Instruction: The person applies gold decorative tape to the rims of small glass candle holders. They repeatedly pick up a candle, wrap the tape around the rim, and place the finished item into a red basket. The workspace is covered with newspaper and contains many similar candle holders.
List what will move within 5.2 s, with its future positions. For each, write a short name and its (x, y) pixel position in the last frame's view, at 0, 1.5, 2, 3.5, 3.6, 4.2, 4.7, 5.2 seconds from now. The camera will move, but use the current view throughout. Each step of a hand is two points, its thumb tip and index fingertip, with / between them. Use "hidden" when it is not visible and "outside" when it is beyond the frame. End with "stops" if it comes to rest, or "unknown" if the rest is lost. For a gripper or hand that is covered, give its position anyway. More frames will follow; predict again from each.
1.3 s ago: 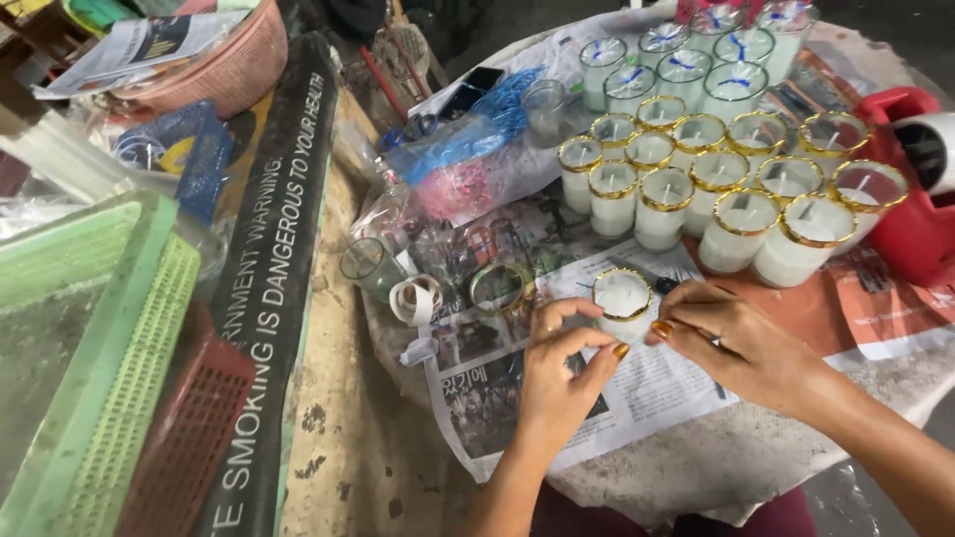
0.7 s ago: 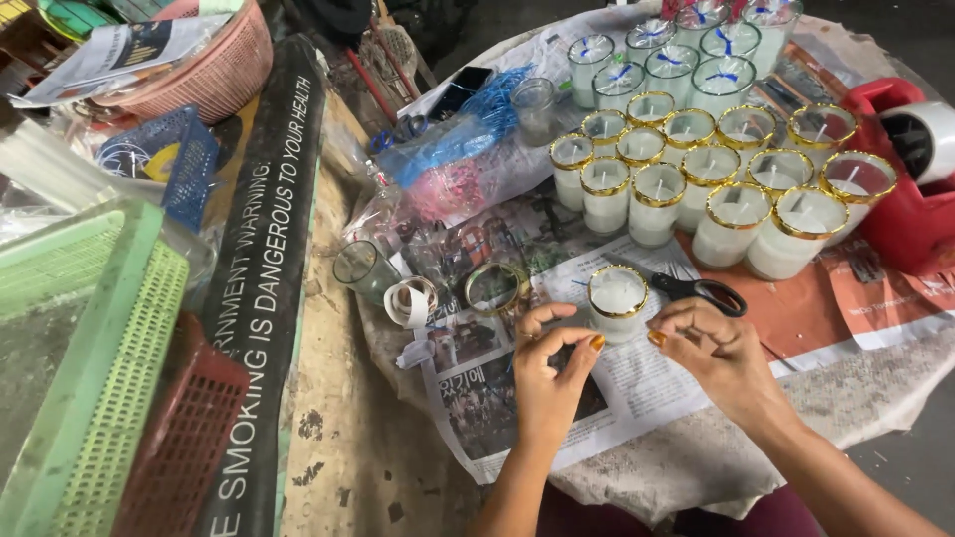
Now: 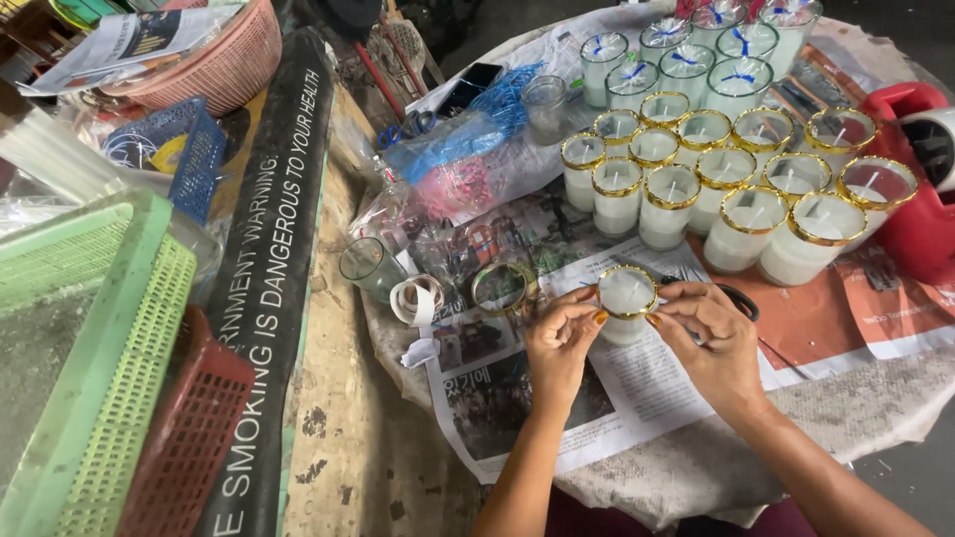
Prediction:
strip of clear tape: hidden hidden hidden (634, 346) (634, 342) (626, 313) (635, 327) hidden
left hand: (606, 313)/(601, 312) (638, 307)/(623, 312) (594, 319)/(581, 307) (616, 348)/(613, 351) (606, 343)/(606, 342) (606, 312)/(598, 311) (623, 328)/(620, 323) (605, 310)/(616, 313)
right hand: (655, 317)/(658, 310) outside outside (697, 369)/(651, 332) (663, 345)/(653, 337) (653, 316)/(656, 306) (654, 325)/(648, 322) (643, 317)/(641, 313)

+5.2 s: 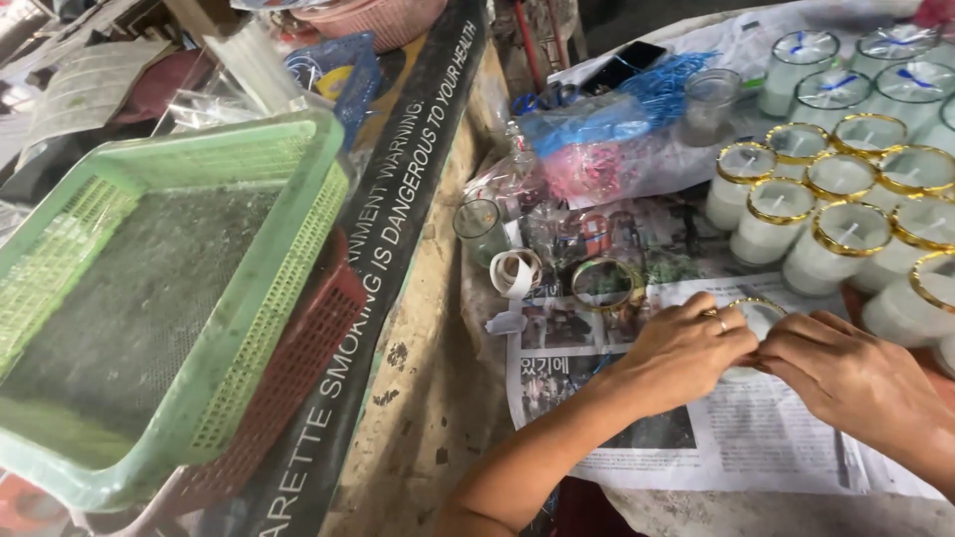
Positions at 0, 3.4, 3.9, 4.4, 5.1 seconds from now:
gold-rimmed glass candle: (749, 322) hidden hidden (747, 379) (752, 328)
round pink plastic basket: (366, 15) outside outside outside (632, 205)
folded newspaper with dark photo: outside outside outside outside (539, 149)
folded newspaper with orange advert: outside outside outside outside (419, 206)
left hand: (722, 343)/(735, 350) outside/(378, 9) outside outside/(441, 1) (480, 341)/(467, 293)

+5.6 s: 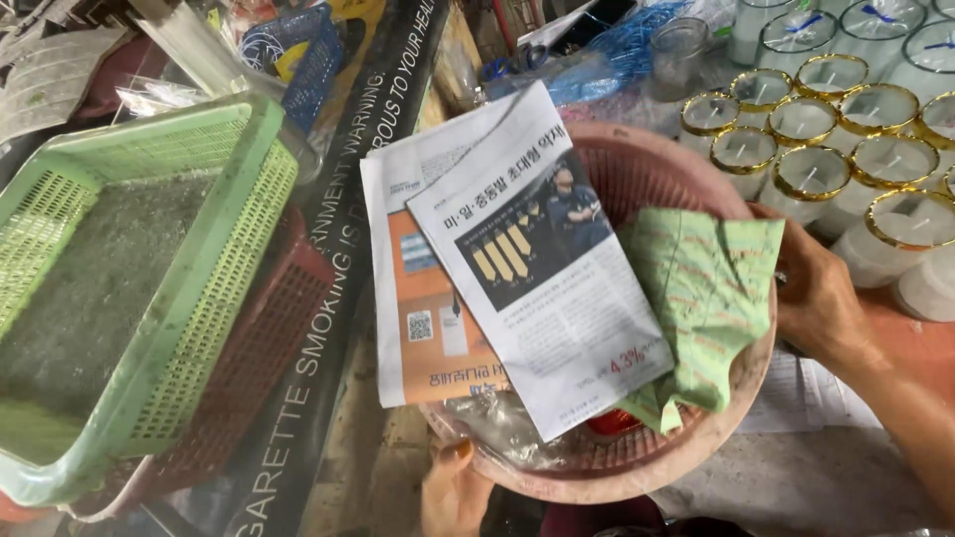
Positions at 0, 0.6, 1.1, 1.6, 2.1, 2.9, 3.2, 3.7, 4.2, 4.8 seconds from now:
gold-rimmed glass candle: (720, 268) (738, 253) stops
round pink plastic basket: (597, 313) (584, 339) (578, 339) (564, 332) (562, 341) stops
folded newspaper with dark photo: (540, 261) (541, 291) (535, 294) (516, 293) (535, 245) (500, 210) (502, 176) (510, 171) (503, 170) (563, 253)
folded newspaper with orange advert: (433, 291) (442, 316) (439, 316) (438, 313) (483, 309) (511, 233) (515, 203) (525, 195) (520, 195) (506, 354)
long green label sheet: hidden hidden hidden hidden hidden (475, 272) (475, 272) (484, 265) (392, 253) (486, 147)
left hand: (468, 444)/(467, 383) (482, 467)/(469, 450) (481, 463)/(482, 471) (480, 449)/(478, 416) (432, 418)/(386, 359) (445, 293)/(394, 242) (423, 311)/(437, 291) (454, 294)/(463, 265) (336, 261)/(325, 257) (385, 133)/(384, 126)
right hand: (722, 309)/(751, 210) (792, 301)/(774, 244) (742, 354)/(715, 313) (584, 434)/(563, 371) (646, 332)/(683, 350) (624, 248)/(616, 253) (646, 229)/(643, 226) (651, 226)/(643, 222) (637, 231)/(636, 229) (629, 281)/(623, 174)

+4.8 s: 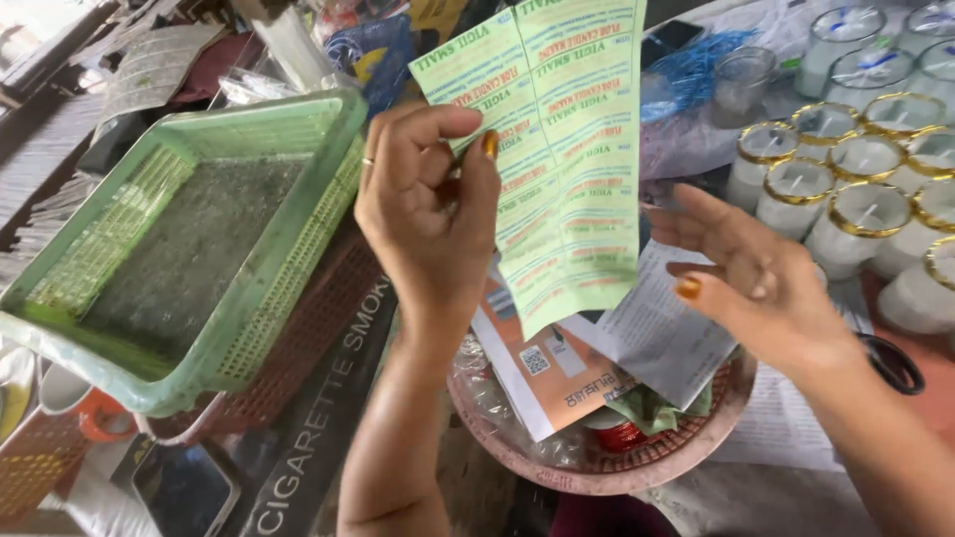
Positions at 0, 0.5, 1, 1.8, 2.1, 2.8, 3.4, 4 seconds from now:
folded newspaper with orange advert: (549, 358) (549, 358) (527, 348) (559, 254) (559, 240) stops
long green label sheet: (552, 157) (734, 133) (818, 131) stops
small green label sheet: hidden hidden hidden hidden (533, 279) (527, 288) (512, 282) (473, 284)
left hand: (468, 136)/(471, 130) (531, 214)/(532, 177) (472, 374)/(513, 342) (480, 261)/(472, 239) (505, 288)/(506, 284) (505, 303)/(502, 283) (485, 292)/(476, 273) (432, 297)/(424, 284)
right hand: (675, 294)/(678, 194) (863, 153)/(857, 117) (750, 267)/(770, 198) (651, 326)/(674, 334) (647, 319)/(663, 331) (648, 320)/(633, 282) stops

